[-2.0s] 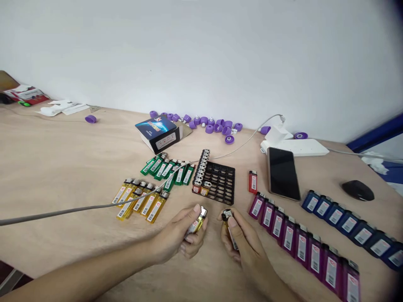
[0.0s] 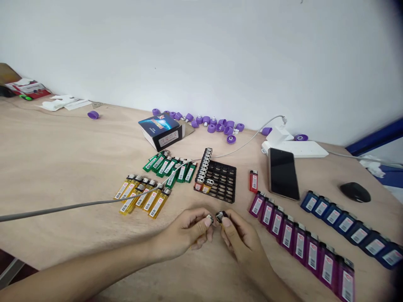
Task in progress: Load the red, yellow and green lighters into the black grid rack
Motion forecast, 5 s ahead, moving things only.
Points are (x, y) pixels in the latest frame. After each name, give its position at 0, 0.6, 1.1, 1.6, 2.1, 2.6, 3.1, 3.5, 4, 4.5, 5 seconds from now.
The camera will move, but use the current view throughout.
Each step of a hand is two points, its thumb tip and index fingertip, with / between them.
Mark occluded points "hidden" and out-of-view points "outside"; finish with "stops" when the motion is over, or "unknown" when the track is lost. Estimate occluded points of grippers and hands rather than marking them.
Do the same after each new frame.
yellow lighter: (222, 220) (232, 207) (222, 172) (215, 175) (210, 180) stops
yellow lighter: (208, 223) (194, 215) (197, 209) (196, 209) (196, 211) (201, 214) (222, 200) (227, 171) (218, 171) (214, 174) (212, 175)
left hand: (218, 218)/(214, 233) (213, 213)/(203, 220) (199, 211)/(209, 182) (198, 213)/(208, 184) (196, 215)/(209, 184) (212, 223)/(208, 227) (212, 214)/(210, 225) (204, 212)/(213, 187) (206, 216)/(214, 195) (205, 216)/(212, 198) (204, 215)/(212, 198)
right hand: (219, 216)/(221, 232) (231, 208)/(227, 201) (218, 171)/(219, 167) (210, 177)/(211, 179) (213, 185)/(208, 189) (216, 213)/(213, 204) (232, 189)/(227, 187) (228, 171)/(237, 159) (217, 175)/(216, 163) (216, 179)/(210, 164) (217, 184)/(208, 171)

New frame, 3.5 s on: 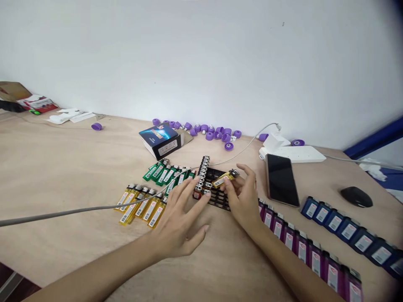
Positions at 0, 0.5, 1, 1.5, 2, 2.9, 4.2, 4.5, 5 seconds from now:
yellow lighter: (224, 179) (215, 179) (212, 182) stops
yellow lighter: (157, 213) (157, 213) (157, 213) (157, 213) (157, 213) (173, 219) (231, 243) (237, 240) (227, 230)
yellow lighter: (150, 209) (150, 209) (150, 209) (150, 209) (150, 209) (163, 214) (202, 248) (205, 239) (198, 233)
left hand: (202, 221)/(211, 195) (205, 225)/(213, 203) (204, 225)/(211, 206) (203, 224)/(211, 206) (202, 221)/(213, 200) (179, 263)/(186, 233) (207, 265)/(215, 221) (223, 275)/(219, 217) (216, 226)/(214, 230)
right hand: (226, 179)/(234, 166) (215, 183)/(213, 171) (214, 186)/(208, 172) (215, 191)/(206, 179) (217, 191)/(208, 183) (219, 188)/(213, 183) (228, 219)/(229, 227) (231, 217)/(227, 213) (220, 224)/(218, 229)

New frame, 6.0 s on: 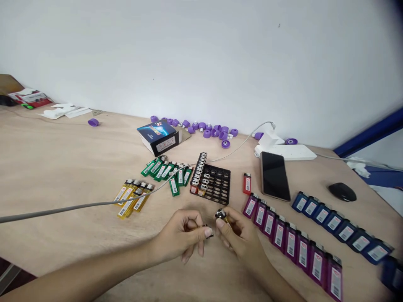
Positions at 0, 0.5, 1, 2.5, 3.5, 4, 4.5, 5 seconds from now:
yellow lighter: (224, 220) (232, 201) (218, 169) (208, 173) stops
yellow lighter: (203, 232) (201, 221) (199, 223) (195, 203) (217, 170) (215, 171) (212, 169) (208, 171)
left hand: (214, 226)/(200, 235) (216, 225)/(209, 217) (213, 227)/(203, 225) (200, 204)/(203, 210) (198, 202)/(190, 179) (197, 203)/(194, 180) stops
right hand: (215, 216)/(219, 226) (230, 189)/(219, 195) (218, 158)/(214, 168) (214, 181)/(215, 189) (215, 169)/(217, 175) (213, 173)/(216, 178) (211, 172)/(214, 178) (212, 177)/(209, 181)

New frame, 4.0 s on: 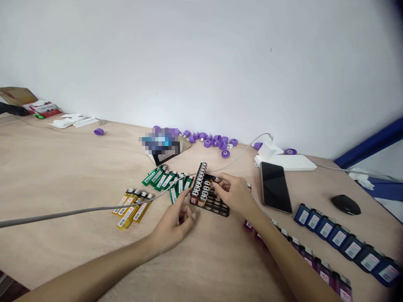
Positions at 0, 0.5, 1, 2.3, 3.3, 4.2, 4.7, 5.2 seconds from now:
yellow lighter: hidden hidden hidden (162, 241) (207, 247) (211, 261) (213, 245) (227, 179)
left hand: (196, 214)/(194, 190) (194, 214)/(193, 189) (194, 215)/(192, 189) (167, 237)/(162, 206) (205, 253)/(210, 237) (216, 270)/(210, 266) (213, 254)/(204, 259) (199, 216)/(207, 195)
right hand: (212, 183)/(215, 188) (211, 182)/(214, 189) (211, 188)/(208, 192) (201, 235)/(192, 237) (221, 230)/(220, 230) (221, 246)/(212, 250) (216, 240)/(215, 233) (229, 168)/(230, 176)

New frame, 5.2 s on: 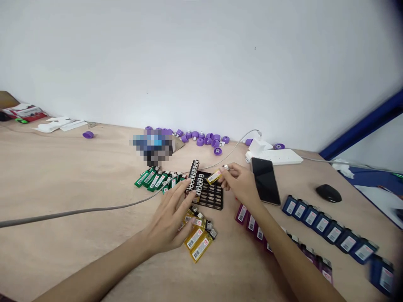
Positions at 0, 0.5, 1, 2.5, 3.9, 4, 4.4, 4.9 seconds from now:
yellow lighter: (217, 175) (203, 170) (201, 173) (201, 174) (201, 174) (201, 174) (201, 174) hidden
yellow lighter: (203, 247) (203, 247) (203, 247) (202, 232) (204, 231) (204, 230) (216, 216) (206, 170)
left hand: (191, 214)/(198, 193) (191, 217)/(203, 193) (192, 217)/(202, 192) (203, 239)/(208, 237) (215, 240)/(209, 247) (214, 239)/(209, 247) (212, 239)/(206, 247) (214, 245)/(206, 251)
right hand: (219, 165)/(221, 173) (202, 167)/(205, 176) (204, 170)/(199, 176) (214, 232)/(203, 222) (204, 220)/(208, 232) (204, 218)/(213, 233) (219, 200)/(217, 208) (208, 165)/(208, 169)

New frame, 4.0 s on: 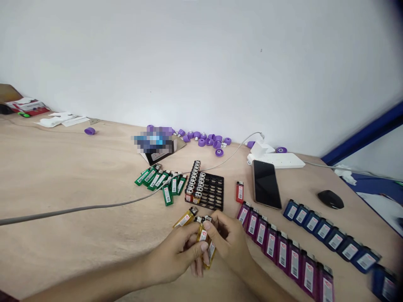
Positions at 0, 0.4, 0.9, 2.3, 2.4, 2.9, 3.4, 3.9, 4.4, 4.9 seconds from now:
yellow lighter: (204, 232) (217, 218) (208, 171) (204, 173) stops
yellow lighter: (210, 253) (210, 253) (210, 253) (210, 253) (210, 253) (213, 245) (213, 258) (218, 257) (217, 249) (213, 252)
left hand: (214, 242)/(208, 249) (213, 242)/(205, 250) (214, 248)/(205, 253) (214, 249)/(204, 257) (215, 253)/(204, 261) (209, 264)/(204, 265) (206, 268)/(205, 268) (209, 278)/(193, 275) (210, 264)/(205, 272) (210, 267)/(197, 271)
right hand: (205, 220)/(213, 236) (220, 202)/(218, 210) (210, 166)/(210, 171) (213, 175)/(204, 174) (217, 182)/(208, 179) (216, 249)/(212, 228) (214, 243)/(217, 243) (219, 234)/(219, 241) (218, 237)/(213, 245) (212, 240)/(215, 255)

